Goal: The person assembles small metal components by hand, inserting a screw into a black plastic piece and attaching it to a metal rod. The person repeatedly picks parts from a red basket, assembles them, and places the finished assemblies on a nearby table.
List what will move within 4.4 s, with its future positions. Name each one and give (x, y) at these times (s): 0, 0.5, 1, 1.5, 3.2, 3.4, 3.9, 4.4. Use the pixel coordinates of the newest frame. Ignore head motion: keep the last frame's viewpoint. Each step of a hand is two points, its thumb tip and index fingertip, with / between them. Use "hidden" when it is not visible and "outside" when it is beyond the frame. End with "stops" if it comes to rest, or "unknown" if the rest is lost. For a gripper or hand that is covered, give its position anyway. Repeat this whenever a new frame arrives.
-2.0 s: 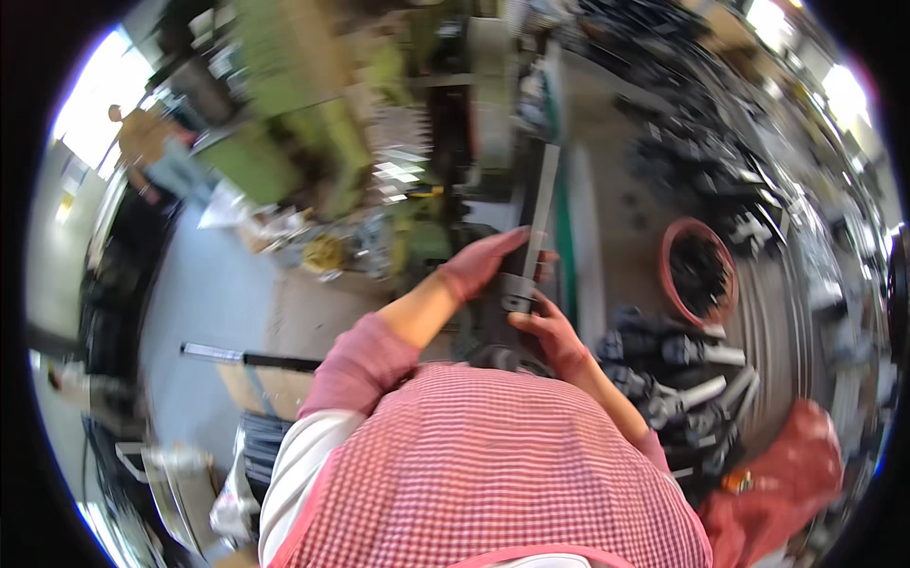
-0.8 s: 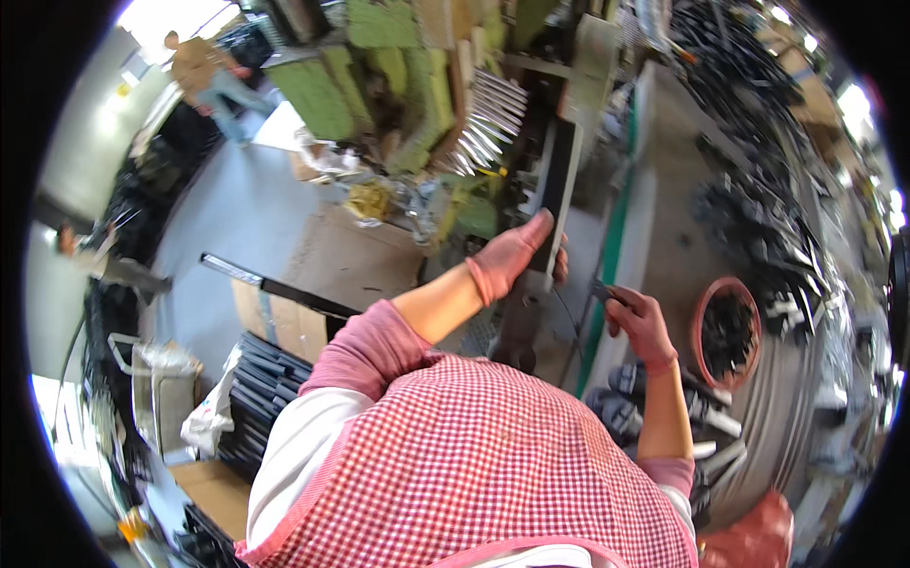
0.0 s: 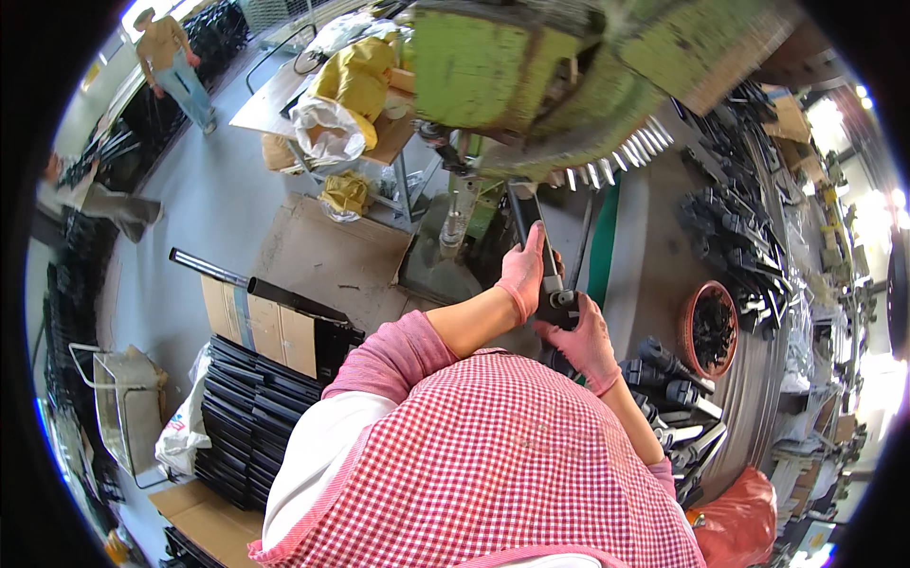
black tube with grey plastic joint: (540, 256) (473, 166) (467, 164) (446, 182) hidden hidden hidden hidden
black tube with grey plastic joint: hidden hidden hidden hidden (695, 453) (685, 452) (693, 337) (584, 269)
small black plastic clip: (563, 300) (534, 267) (505, 236) (477, 207) hidden hidden hidden hidden
left hand: (536, 221)/(549, 247) (436, 193)/(449, 196) (471, 141)/(479, 152) (441, 163)/(432, 177) (417, 299)/(410, 304) (477, 287)/(479, 294) (678, 312)/(676, 317) (592, 260)/(595, 264)
right hand: (537, 325)/(567, 303) (487, 200)/(487, 209) (480, 203)/(490, 201) (455, 235)/(480, 218) (693, 456)/(690, 461) (673, 447)/(670, 459) (651, 384)/(653, 376) (658, 246)/(663, 254)

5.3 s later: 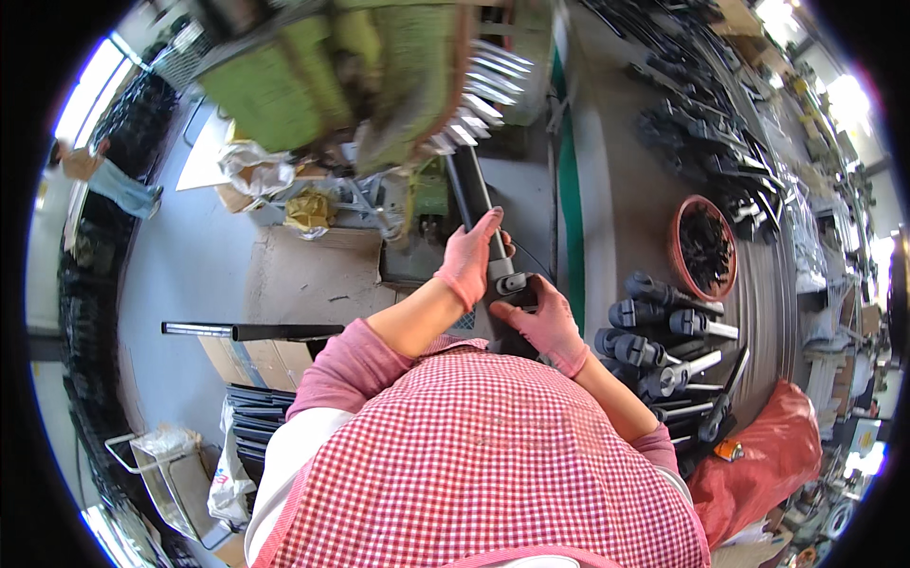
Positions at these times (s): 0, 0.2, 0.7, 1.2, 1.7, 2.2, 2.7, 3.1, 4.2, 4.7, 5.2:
black tube with grey plastic joint: (489, 244) (459, 240) (379, 158) (364, 182) (366, 182) (363, 196) (629, 204) hidden hidden hidden hidden
small black plastic clip: (513, 284) (478, 258) (432, 223) (390, 192) (394, 197) hidden hidden hidden hidden hidden hidden
bunch of small metal springs: hidden hidden hidden hidden hidden hidden hidden hidden (675, 274) (706, 265) hidden
left hand: (495, 207)/(494, 222) (452, 193)/(456, 205) (362, 122)/(382, 125) (356, 161)/(364, 166) (357, 167)/(359, 175) (329, 152)/(341, 152) (356, 320)/(351, 328) (476, 298)/(471, 304) (692, 241)/(688, 240) (687, 247)/(687, 247) (717, 255)/(719, 261)
right hand: (497, 308)/(513, 287) (461, 293)/(487, 266) (396, 193)/(405, 199) (386, 227)/(408, 195) (387, 227)/(414, 201) (366, 218)/(394, 200) (609, 216)/(608, 223) (657, 186)/(655, 187) (673, 273)/(671, 279) (705, 265)/(703, 264) (718, 262)/(710, 258)

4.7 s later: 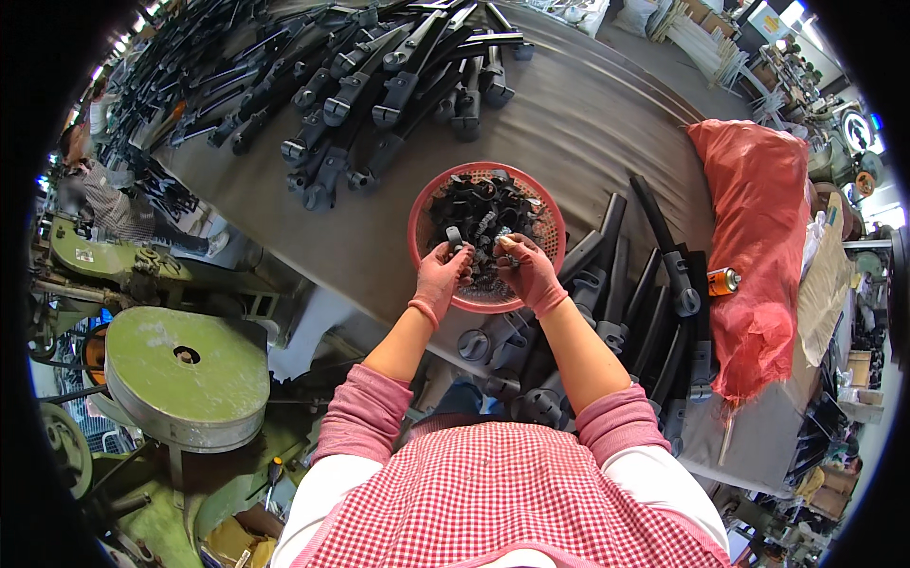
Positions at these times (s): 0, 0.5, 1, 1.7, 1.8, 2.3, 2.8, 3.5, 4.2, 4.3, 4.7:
small black plastic clip: (455, 239) hidden hidden hidden hidden (538, 353) (526, 373) (473, 356) (441, 336) (433, 324) hidden
bunch of small metal springs: (505, 237) hidden hidden hidden hidden (553, 360) (530, 368) (485, 349) hidden hidden hidden
left hand: (468, 252)/(470, 246) (495, 258)/(508, 243) (489, 212)/(491, 212) (545, 313)/(553, 289) (537, 318)/(544, 294) (542, 349)/(540, 347) (508, 372)/(510, 364) (463, 358)/(470, 347) (427, 341)/(436, 338) (423, 326)/(428, 319) (458, 247)/(467, 243)
right hand: (504, 240)/(502, 239) (506, 266)/(495, 264) (549, 248)/(552, 245) (589, 319)/(559, 321) (576, 340)/(552, 328) (557, 329)/(544, 325) (530, 376)/(521, 367) (485, 365)/(480, 359) (450, 358)/(447, 342) (444, 350)/(446, 334) (445, 333)/(440, 320)

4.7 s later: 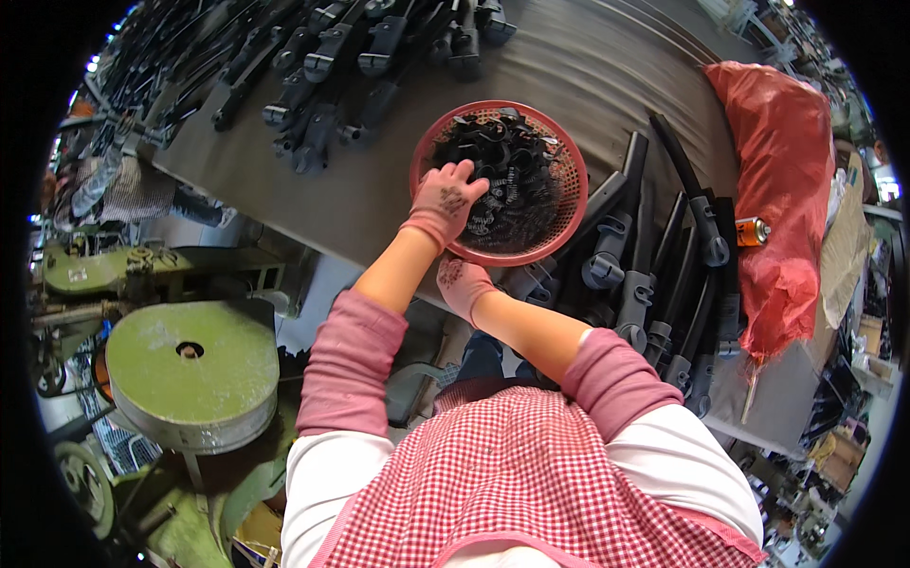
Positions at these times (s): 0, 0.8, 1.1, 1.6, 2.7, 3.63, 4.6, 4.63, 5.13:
small black plastic clip: hidden (525, 242) (534, 258) (523, 280) (408, 252) hidden (401, 243) stops
small black plastic clip: hidden hidden hidden hidden hidden (492, 176) (477, 325) (475, 316) (399, 250)
bunch of small metal springs: hidden (553, 272) (572, 299) (569, 321) (496, 313) (606, 294) hidden hidden hidden
left hand: (467, 195)/(477, 190) (538, 280)/(539, 249) (549, 290)/(548, 287) (545, 311)/(543, 297) (412, 264)/(404, 255) (497, 187)/(496, 190) (473, 339)/(471, 316) (460, 327)/(459, 308) (405, 247)/(399, 234)
right hand: (460, 289)/(454, 275) (568, 250)/(550, 273) (571, 313)/(559, 296) (589, 324)/(573, 308) (489, 291)/(480, 288) (608, 268)/(598, 268) (497, 359)/(496, 337) (489, 344)/(489, 326) (439, 283)/(435, 264)

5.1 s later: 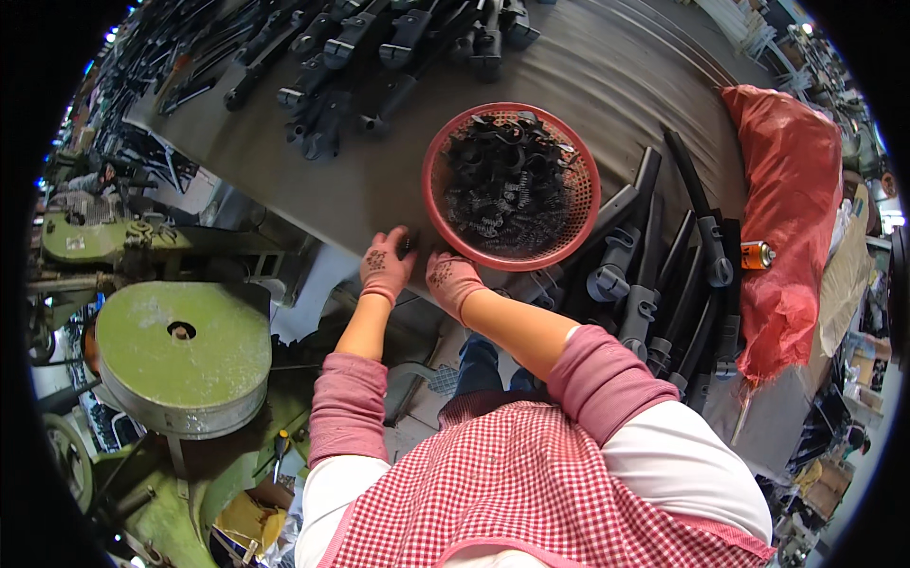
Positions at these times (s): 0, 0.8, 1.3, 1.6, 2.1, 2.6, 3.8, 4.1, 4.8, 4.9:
small black plastic clip: hidden (508, 182) (576, 327) (538, 355) (389, 299) hidden hidden hidden hidden hidden
small black plastic clip: hidden hidden hidden hidden hidden hidden (574, 329) (586, 338) (603, 363) (596, 364)
bunch of small metal springs: hidden (599, 310) hidden hidden hidden (536, 332) (597, 339) (614, 370) (618, 386) (619, 390)
left hand: (410, 244)/(405, 230) (501, 189)/(505, 190) (562, 341)/(566, 323) (523, 346)/(527, 341) (402, 282)/(404, 284) (518, 158)/(503, 150) (584, 349)/(588, 332) (593, 365)/(598, 347) (609, 388)/(615, 367) (605, 388)/(612, 371)
right hand: (442, 283)/(439, 263) (602, 281)/(592, 274) (591, 342)/(576, 325) (536, 373)/(533, 344) (449, 309)/(450, 302) (528, 306)/(522, 309) (620, 334)/(597, 326) (633, 379)/(605, 372) (632, 391)/(605, 392) (632, 401)/(608, 398)

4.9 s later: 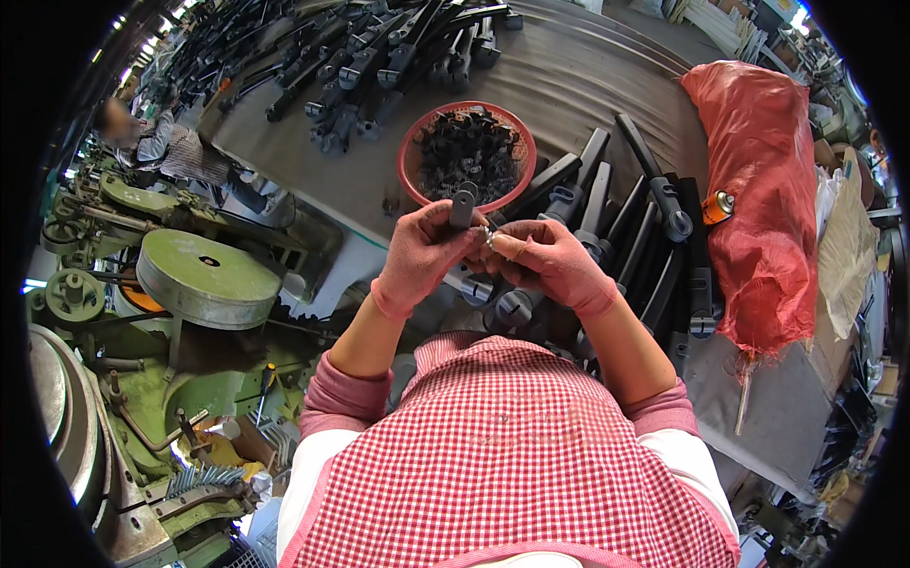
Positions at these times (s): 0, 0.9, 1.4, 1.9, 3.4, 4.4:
small black plastic clip: (461, 209) (461, 217) (456, 217) (443, 212) (440, 257) hidden
bunch of small metal springs: (489, 236) (494, 237) (496, 244) (518, 212) (459, 252) (497, 221)
left hand: (476, 233)/(482, 221) (483, 240)/(490, 230) (478, 243)/(487, 232) (467, 221)/(479, 216) (429, 265)/(435, 265) (478, 187)/(484, 179)
right hand: (500, 242)/(488, 252) (506, 245)/(495, 250) (507, 255)/(495, 259) (526, 220)/(520, 210) (448, 258)/(446, 258) (494, 220)/(484, 224)

